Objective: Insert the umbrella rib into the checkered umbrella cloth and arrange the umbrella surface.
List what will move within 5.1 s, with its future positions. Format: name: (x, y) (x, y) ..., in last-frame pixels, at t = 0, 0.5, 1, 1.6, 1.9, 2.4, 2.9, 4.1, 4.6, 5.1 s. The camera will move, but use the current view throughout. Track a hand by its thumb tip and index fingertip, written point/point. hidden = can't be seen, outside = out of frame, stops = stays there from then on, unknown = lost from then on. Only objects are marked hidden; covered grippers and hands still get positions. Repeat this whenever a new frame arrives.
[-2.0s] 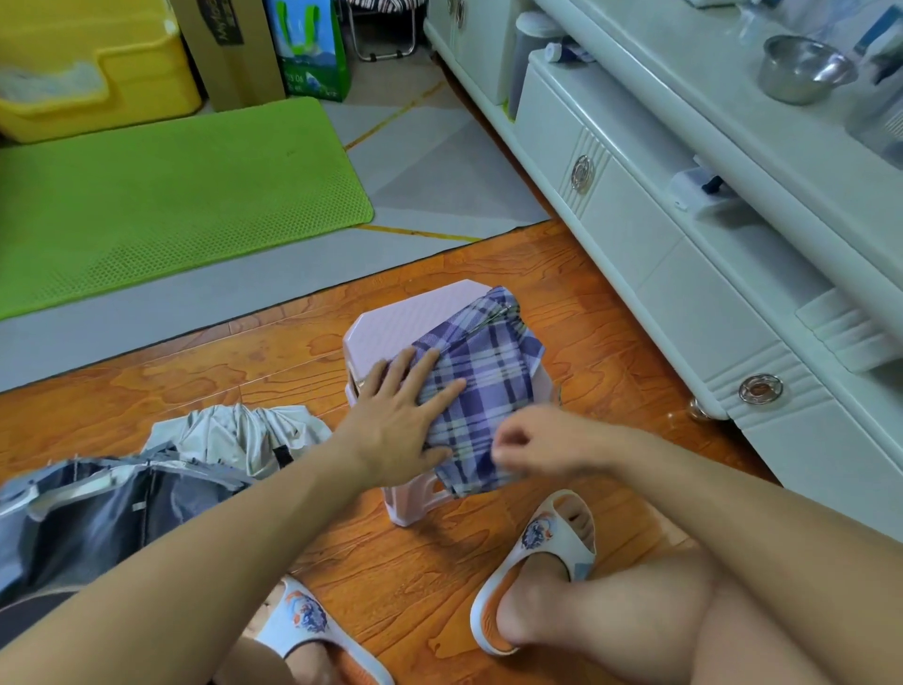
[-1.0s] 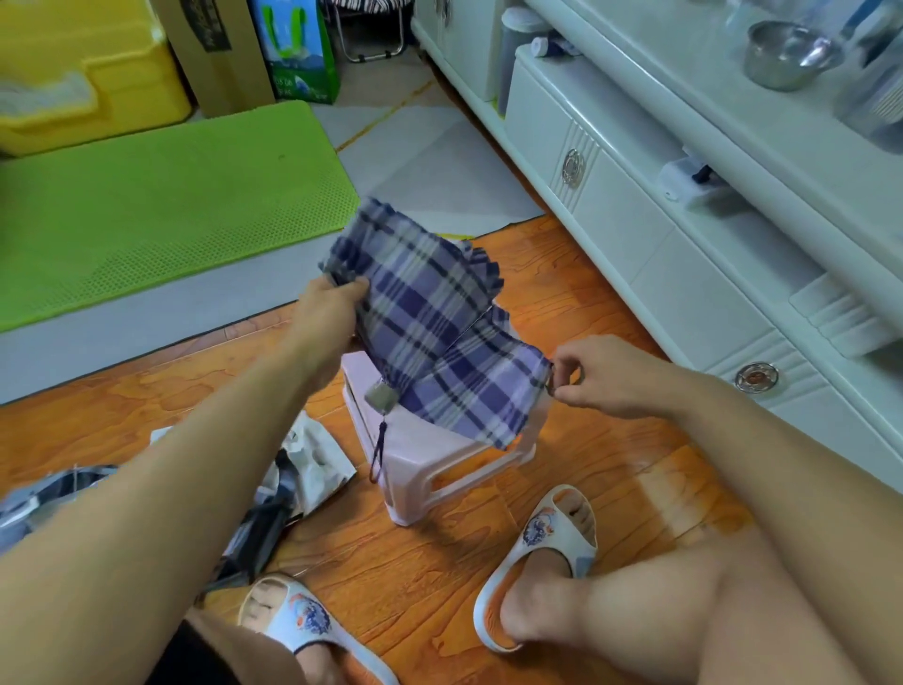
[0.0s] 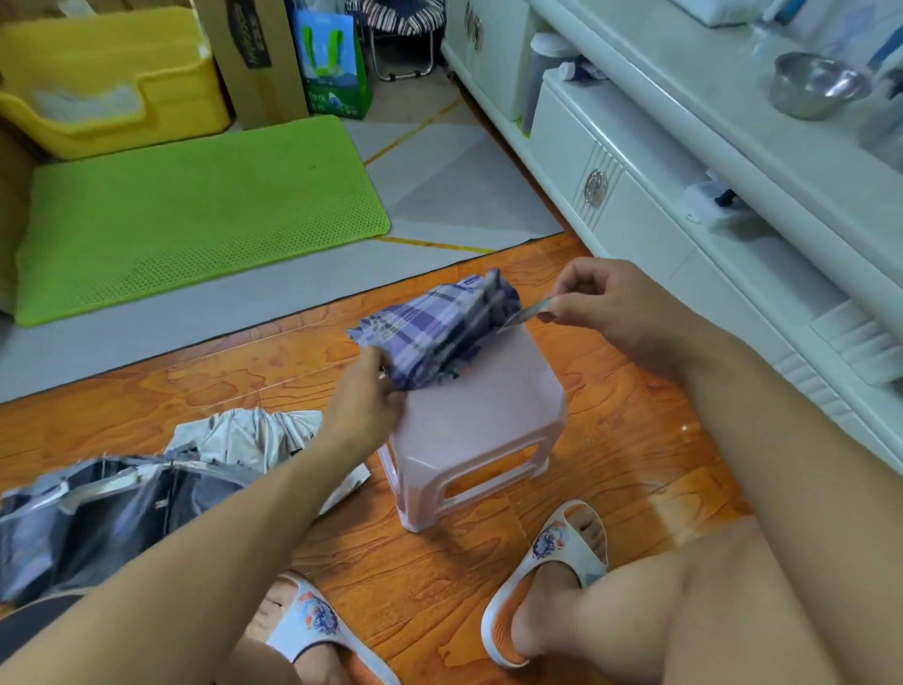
purple checkered umbrella: (435, 329) (428, 337) (467, 389) (438, 512) (509, 572) (551, 611) outside (434, 383) (498, 326) (426, 331)
left hand: (395, 398)/(391, 372) (348, 389)/(351, 383) outside/(80, 444) (314, 518)/(334, 482) (387, 582)/(408, 578) (347, 662)/(386, 606) outside (423, 333)/(395, 344) (487, 268)/(459, 275) (434, 283)/(398, 233)
right hand: (551, 313)/(554, 313) (539, 146)/(548, 153) (534, 361)/(530, 376) (595, 538)/(568, 584) (616, 445)/(617, 469) (566, 493)/(537, 462) outside/(528, 680) (505, 347)/(503, 290) (573, 285)/(573, 280) (495, 318)/(504, 348)

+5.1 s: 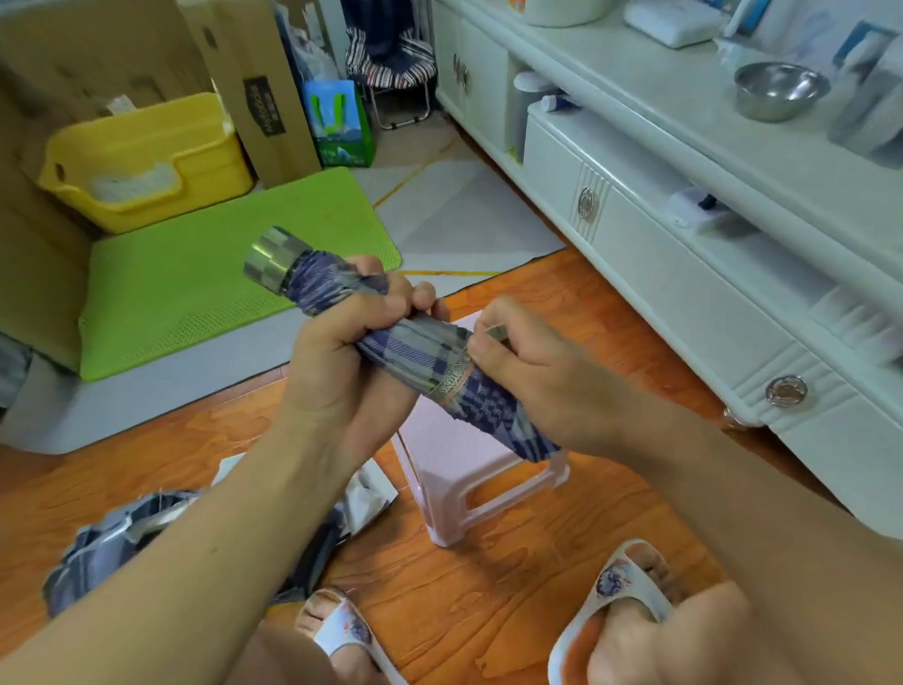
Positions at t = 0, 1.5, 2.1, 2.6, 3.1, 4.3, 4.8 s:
purple checkered umbrella: (412, 347) (455, 463) (481, 466) (495, 478) (673, 539) outside outside
left hand: (413, 309)/(381, 275) (485, 492)/(479, 461) (498, 507)/(502, 398) (466, 493)/(501, 422) (582, 519)/(615, 459) outside outside
right hand: (469, 332)/(481, 356) (503, 463)/(500, 464) (501, 475)/(492, 391) (526, 469)/(537, 473) (642, 504)/(634, 513) outside outside

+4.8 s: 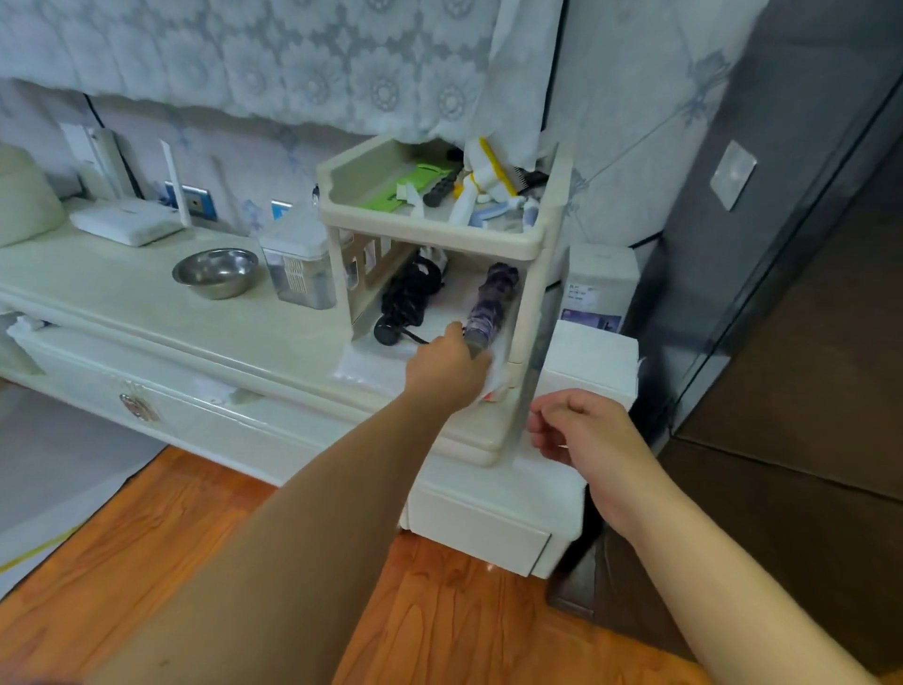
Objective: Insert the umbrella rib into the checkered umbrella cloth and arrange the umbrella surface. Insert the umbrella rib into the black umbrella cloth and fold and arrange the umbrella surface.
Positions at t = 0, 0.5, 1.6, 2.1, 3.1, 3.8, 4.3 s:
left hand: (484, 353)/(460, 342) (412, 375)/(427, 340) outside outside unknown
right hand: (551, 414)/(530, 412) (466, 407)/(444, 411) outside outside outside unknown

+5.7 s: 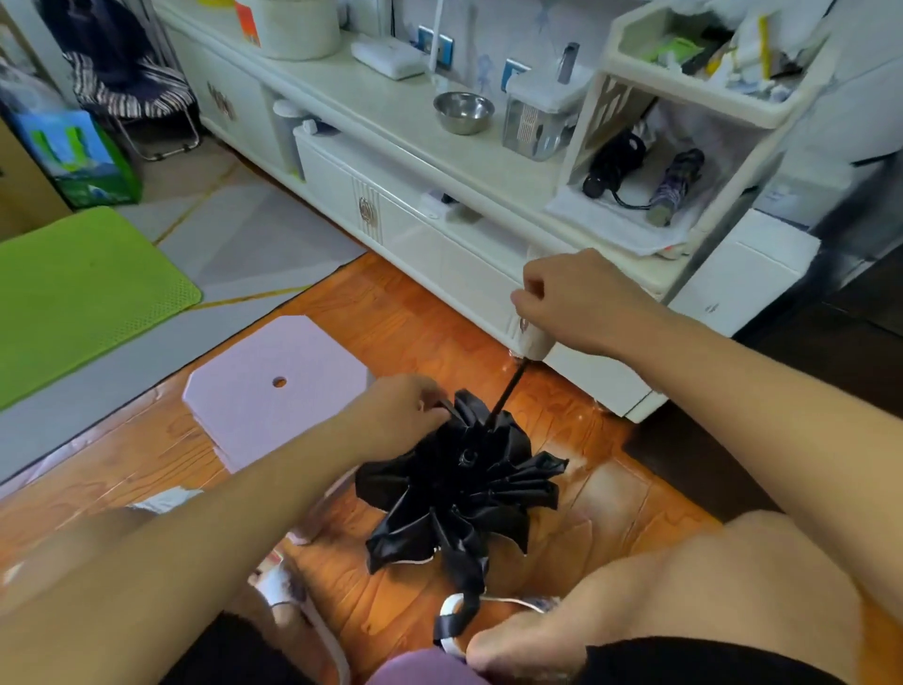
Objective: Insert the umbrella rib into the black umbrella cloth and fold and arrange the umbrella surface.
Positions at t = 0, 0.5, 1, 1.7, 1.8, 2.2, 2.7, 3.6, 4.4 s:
black umbrella with cream handle: (463, 473) (446, 458) (447, 449) (448, 470) (462, 473) (537, 377) (268, 299) (248, 364) (236, 374)
left hand: (446, 408)/(447, 395) (407, 456)/(411, 420) (434, 482)/(426, 427) (398, 503)/(405, 473) (405, 500)/(408, 469) (509, 395)/(480, 356) (180, 321)/(120, 284) (136, 421)/(128, 421) (166, 396)/(167, 398)
right hand: (517, 286)/(541, 309) (480, 384)/(493, 407) (457, 425)/(468, 439) (465, 436)/(473, 445) (491, 418)/(498, 430) (596, 276)/(598, 303) (425, 260)/(420, 265) (339, 419)/(355, 395) (262, 328)/(259, 315)

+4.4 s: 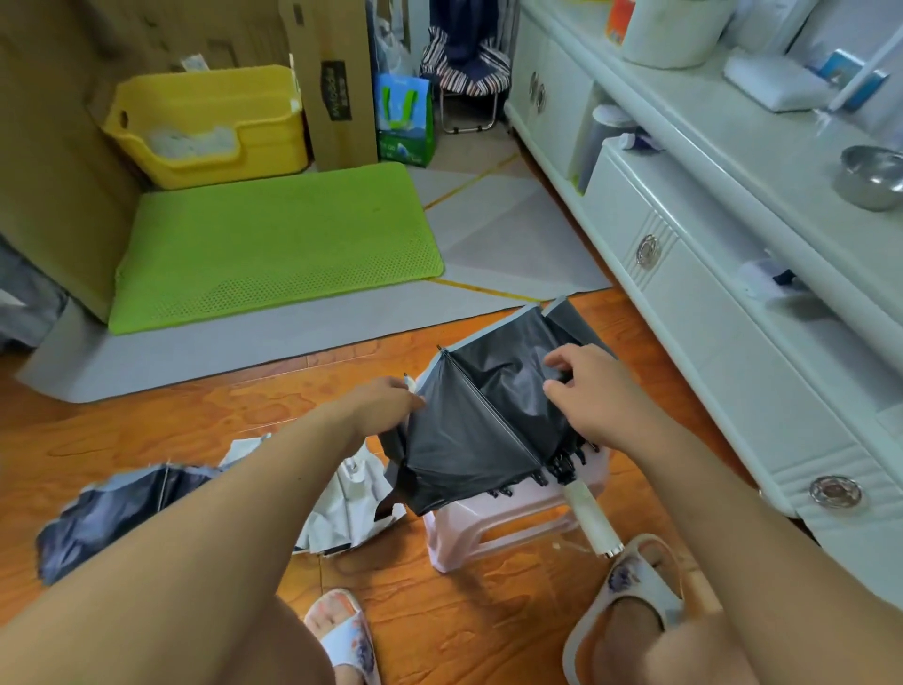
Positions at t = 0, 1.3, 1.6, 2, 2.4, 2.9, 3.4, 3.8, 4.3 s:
black umbrella with cream handle: (494, 410) (508, 413) (508, 412) (506, 410) (505, 413) (511, 402) (482, 435) (506, 405) (509, 402)
left hand: (424, 400)/(419, 396) (377, 440)/(381, 468) (357, 485)/(360, 493) (378, 479)/(377, 490) (385, 444)/(385, 472) (394, 420)/(384, 444) (410, 426)/(400, 448) (413, 394)/(397, 422) (434, 386)/(422, 411)
right hand: (547, 378)/(544, 356) (569, 526)/(585, 519) (565, 523)/(575, 541) (567, 526)/(573, 526) (560, 524)/(583, 521) (580, 487)/(579, 501) (535, 527)/(552, 519) (563, 474)/(547, 488) (582, 478)/(566, 476)

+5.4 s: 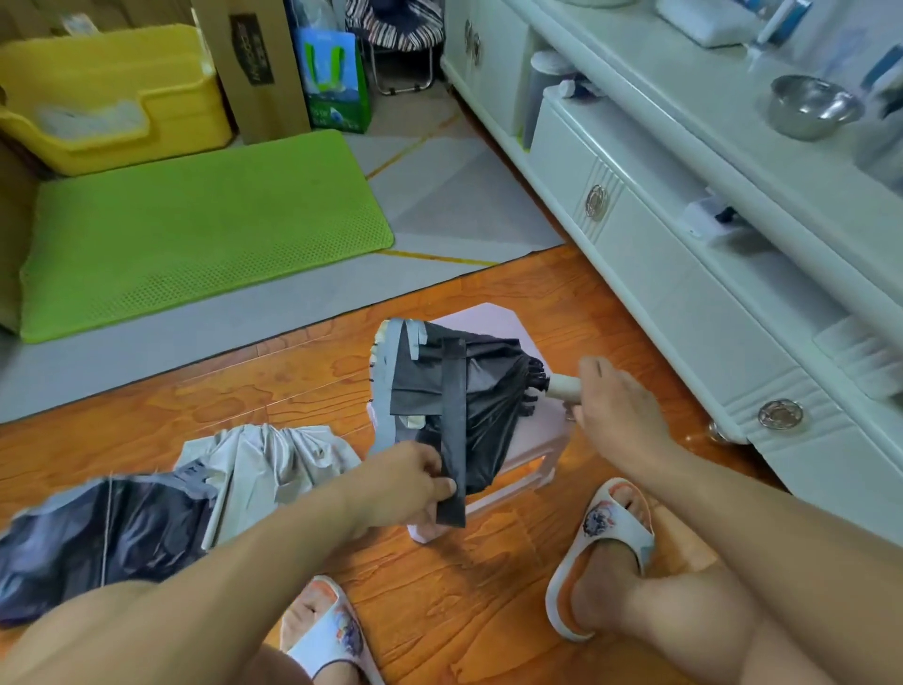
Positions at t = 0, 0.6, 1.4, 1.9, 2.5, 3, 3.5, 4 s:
black umbrella with cream handle: (463, 395) (444, 427) (462, 400) (451, 401) stops
left hand: (453, 480)/(440, 492) (423, 356)/(414, 380) (412, 389)/(418, 386) (408, 371)/(412, 363) (428, 313)/(419, 316) (424, 300)/(419, 306) (424, 314)/(442, 295) (414, 309)/(432, 297)
right hand: (574, 408)/(586, 387) (489, 361)/(447, 358) (514, 247)/(526, 212) (480, 386)/(476, 346) (511, 352)/(506, 337) (517, 358)/(523, 361) (532, 358)/(510, 342) (516, 344)/(525, 349)

